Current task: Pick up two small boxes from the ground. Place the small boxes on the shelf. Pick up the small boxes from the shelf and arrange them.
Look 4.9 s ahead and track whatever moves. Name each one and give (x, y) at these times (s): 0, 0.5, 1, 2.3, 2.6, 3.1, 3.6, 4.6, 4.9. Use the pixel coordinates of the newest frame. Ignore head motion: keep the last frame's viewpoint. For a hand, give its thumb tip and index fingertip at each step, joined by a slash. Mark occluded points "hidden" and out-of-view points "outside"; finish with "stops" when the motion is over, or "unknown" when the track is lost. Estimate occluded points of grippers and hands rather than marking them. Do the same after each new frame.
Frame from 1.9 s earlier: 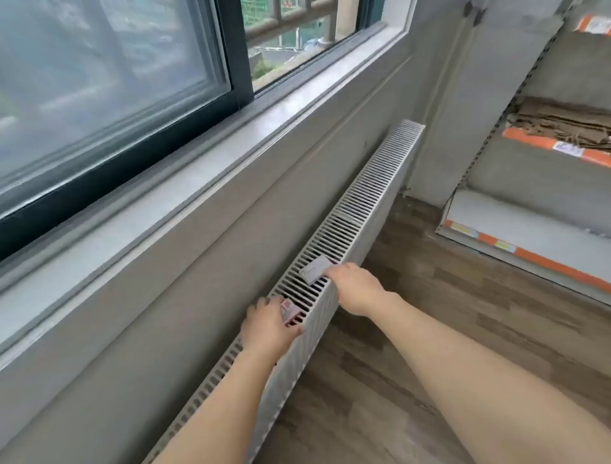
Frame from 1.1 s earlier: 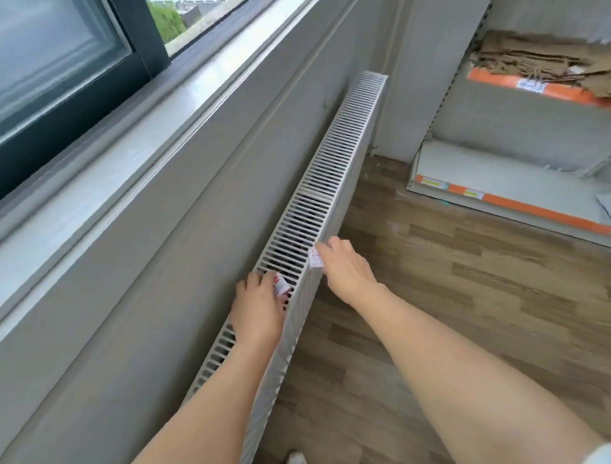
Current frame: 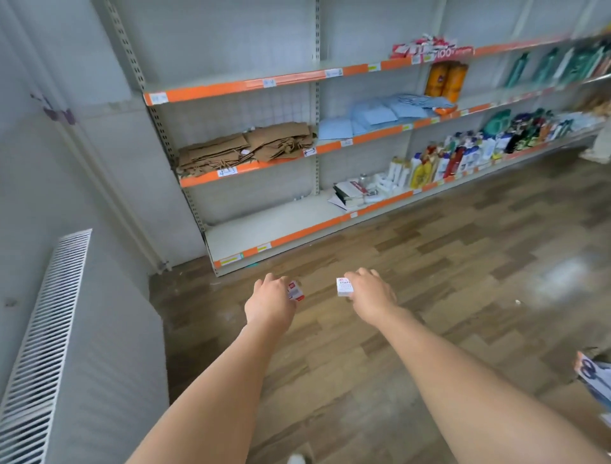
red and white flat box: (295, 290) (310, 222) (336, 179) (338, 104) (338, 87) (328, 69) (308, 67) (293, 71) (295, 68)
small white box: (345, 286) (346, 223) (366, 177) (358, 102) (356, 84) (342, 67) (324, 63) (306, 66) (308, 64)
left hand: (293, 294)/(289, 279) (305, 223)/(306, 212) (334, 179)/(334, 170) (338, 105)/(337, 100) (339, 87)/(336, 81) (328, 68)/(326, 65) (308, 66)/(306, 63) (293, 69)/(294, 65) (299, 63)/(294, 60)
right hand: (355, 292)/(347, 276) (353, 228)/(352, 216) (371, 182)/(369, 172) (362, 105)/(360, 98) (359, 88)/(358, 82) (347, 70)/(343, 64) (327, 67)/(323, 62) (309, 67)/(304, 64) (312, 65)/(308, 60)

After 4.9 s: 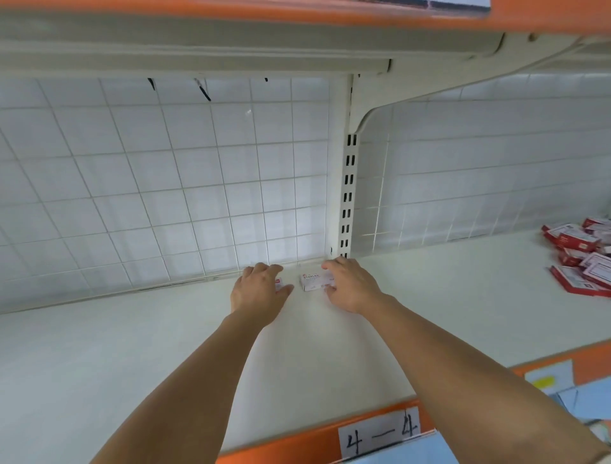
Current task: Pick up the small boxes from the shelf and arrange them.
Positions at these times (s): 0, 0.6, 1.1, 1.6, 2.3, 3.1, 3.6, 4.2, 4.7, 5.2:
red and white flat box: (279, 284) (267, 290) stops
red and white flat box: (575, 280) (575, 280) (575, 280) (579, 287) (560, 289) (496, 288) (386, 304) (227, 326) (180, 317) (162, 311)
red and white flat box: (599, 272) (599, 272) (599, 272) (601, 271) (592, 268) (542, 287) (435, 297) (283, 322) (224, 303) (193, 305)
left hand: (289, 280)/(280, 264) (436, 286)/(428, 274) (567, 298)/(557, 281) (576, 286)/(580, 261) (588, 297)/(562, 267) (508, 291)/(493, 271) (396, 308)/(380, 290) (228, 332)/(221, 312) (178, 320)/(174, 299) (160, 313)/(160, 292)
right hand: (327, 282)/(322, 261) (525, 296)/(523, 274) outside outside outside/(608, 259) (568, 298)/(549, 270) (457, 303)/(432, 274) (300, 326)/(279, 297) (240, 302)/(224, 281) (215, 300)/(199, 282)

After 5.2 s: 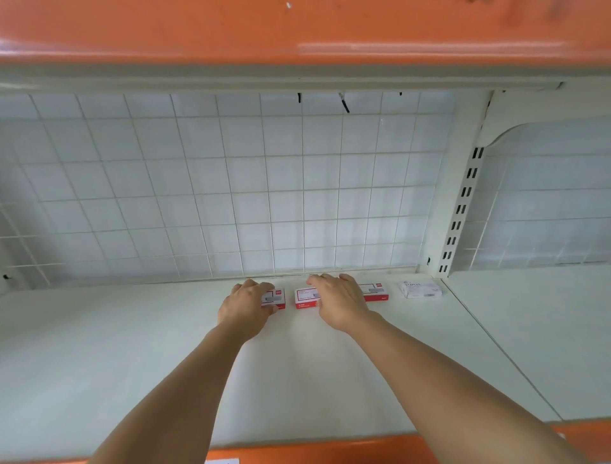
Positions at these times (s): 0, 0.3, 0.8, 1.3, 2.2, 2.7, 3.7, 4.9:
red and white flat box: (373, 292) (373, 292) (351, 290) (356, 307) (282, 327) (271, 318) (285, 310) hidden
red and white flat box: (273, 298) (274, 297) (282, 295) (281, 295) (269, 298) (269, 298) (300, 297) hidden
red and white flat box: (306, 298) (298, 296) (305, 295) (305, 295) (305, 295) (305, 295) (319, 295) hidden
left hand: (275, 300)/(273, 282) (277, 299)/(275, 280) (292, 299)/(288, 275) (290, 298)/(283, 276) (281, 331)/(278, 311) (267, 317)/(270, 301) (299, 305)/(292, 286) outside
right hand: (323, 295)/(308, 277) (315, 294)/(301, 277) (354, 290)/(344, 267) (353, 310)/(350, 290) (302, 322)/(296, 319) (287, 311)/(286, 306) (314, 308)/(313, 285) outside

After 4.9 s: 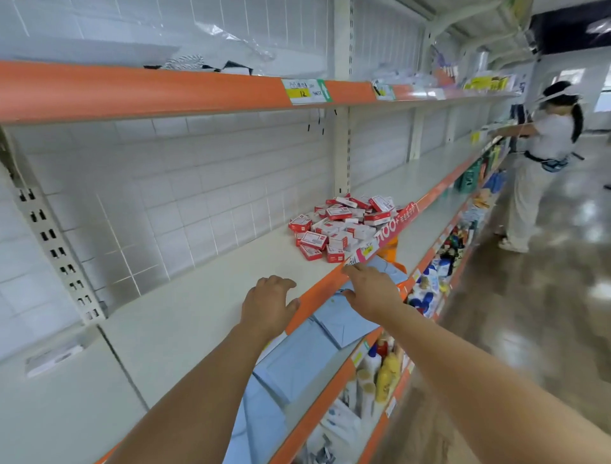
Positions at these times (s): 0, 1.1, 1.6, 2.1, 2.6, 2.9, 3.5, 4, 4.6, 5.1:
red and white flat box: (312, 239) (321, 238) (308, 244) (230, 290) (45, 424) outside outside outside outside outside
white box with orange patch: hidden (336, 241) (323, 237) (256, 280) (120, 373) (13, 445) outside outside outside outside
left hand: (299, 294)/(295, 279) (316, 247)/(317, 226) (308, 251)/(300, 235) (230, 294)/(217, 282) (52, 427)/(33, 402) outside outside outside outside outside
right hand: (345, 286)/(343, 268) (328, 243)/(340, 229) (316, 244)/(326, 223) (252, 284)/(246, 262) (110, 388)/(109, 352) outside/(11, 414) outside outside outside outside

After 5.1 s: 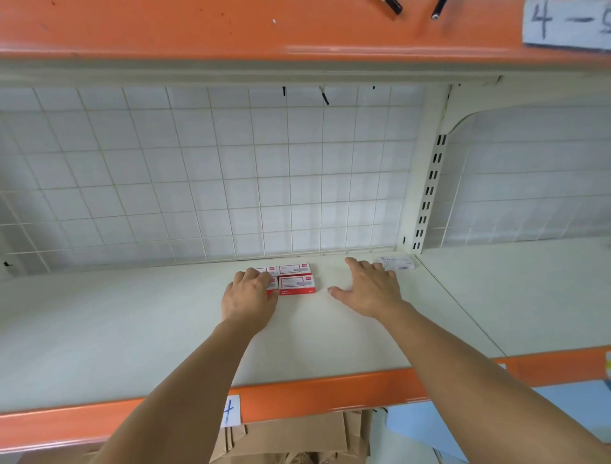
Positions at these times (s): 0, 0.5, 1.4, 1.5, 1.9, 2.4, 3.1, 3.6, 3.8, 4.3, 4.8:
white box with orange patch: (352, 287) (330, 282) (159, 285) (161, 283) (149, 287) (158, 282) (162, 283) stops
left hand: (274, 284)/(270, 274) (266, 292)/(261, 278) (147, 286)/(143, 276) (144, 282)/(149, 280) (161, 294)/(149, 272) (158, 287)/(156, 269) (161, 280)/(160, 257) (256, 291)/(263, 272) (330, 313)/(335, 292) (556, 402)/(545, 368) outside
right hand: (330, 286)/(347, 260) (335, 285)/(326, 265) (160, 284)/(168, 264) (160, 280)/(171, 264) (163, 284)/(161, 269) (179, 280)/(174, 264) (185, 281)/(186, 257) (287, 303)/(301, 279) (369, 332)/(386, 302) outside outside

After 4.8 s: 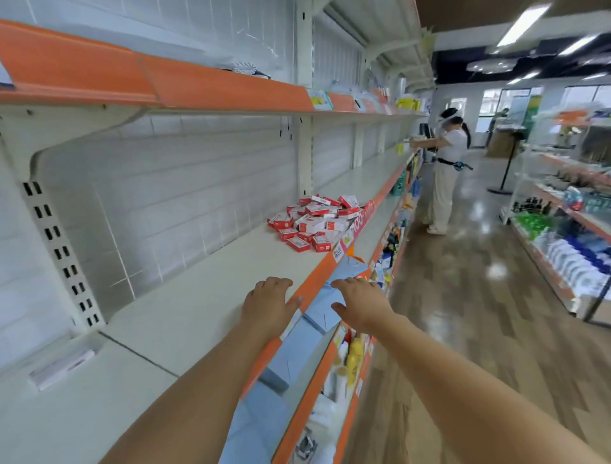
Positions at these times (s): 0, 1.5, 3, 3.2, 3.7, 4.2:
red and white small box: (298, 244) (304, 235) (222, 309) (172, 351) outside outside
red and white thick box: (321, 243) (313, 240) (249, 295) (213, 325) outside outside
left hand: (299, 293)/(291, 278) (307, 249)/(300, 248) (204, 324)/(194, 302) (151, 370)/(135, 343) outside outside
right hand: (331, 299)/(331, 279) (309, 245)/(308, 234) (242, 301)/(232, 288) (204, 332)/(192, 315) outside outside

